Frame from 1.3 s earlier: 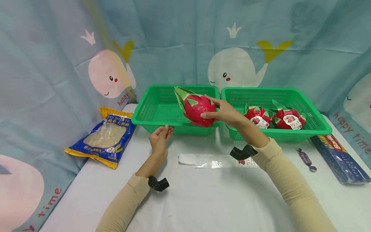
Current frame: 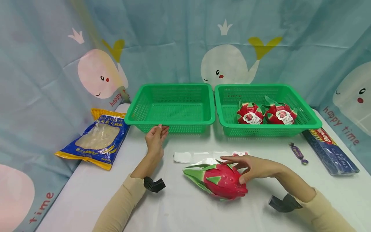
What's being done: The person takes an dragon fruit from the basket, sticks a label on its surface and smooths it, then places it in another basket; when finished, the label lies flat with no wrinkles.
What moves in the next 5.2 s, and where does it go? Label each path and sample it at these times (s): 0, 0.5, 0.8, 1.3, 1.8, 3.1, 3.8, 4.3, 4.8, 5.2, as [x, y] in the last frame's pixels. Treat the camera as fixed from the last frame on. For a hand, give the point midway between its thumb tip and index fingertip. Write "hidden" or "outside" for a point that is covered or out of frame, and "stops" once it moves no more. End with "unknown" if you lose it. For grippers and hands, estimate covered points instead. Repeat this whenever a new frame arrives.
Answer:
white fruit label sticker: [239, 155] [240, 156] [240, 157] [229, 145] [227, 144] [225, 155] [231, 179] stops
glossy label backing strip: [210, 157] [210, 157] [212, 156] [207, 143] [206, 145] [203, 151] stops
left hand: [159, 125] [187, 136] [203, 146] [213, 138] [208, 137] [217, 152] [216, 179] [222, 182] [221, 180] [218, 179]
right hand: [227, 169] [235, 156] [235, 157] [221, 141] [220, 139] [228, 151] [230, 169] [232, 176] unknown

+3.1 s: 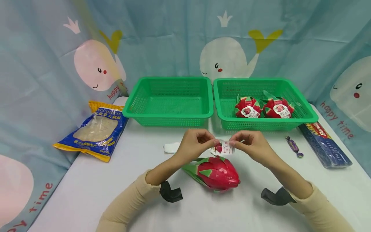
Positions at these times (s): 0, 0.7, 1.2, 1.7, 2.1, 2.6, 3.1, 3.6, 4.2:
red dragon fruit: [216, 173] [216, 173] [219, 172] [218, 172] [218, 172] [218, 173] [214, 173] [212, 173] [227, 126]
white fruit label sticker: [223, 148] [228, 172] [227, 172] [226, 171] [226, 172] [225, 173] [223, 172] [222, 171] [240, 128]
left hand: [215, 145] [213, 171] [220, 174] [218, 173] [216, 171] [210, 162] [174, 121] [168, 118] [168, 118]
right hand: [226, 144] [228, 162] [229, 169] unknown

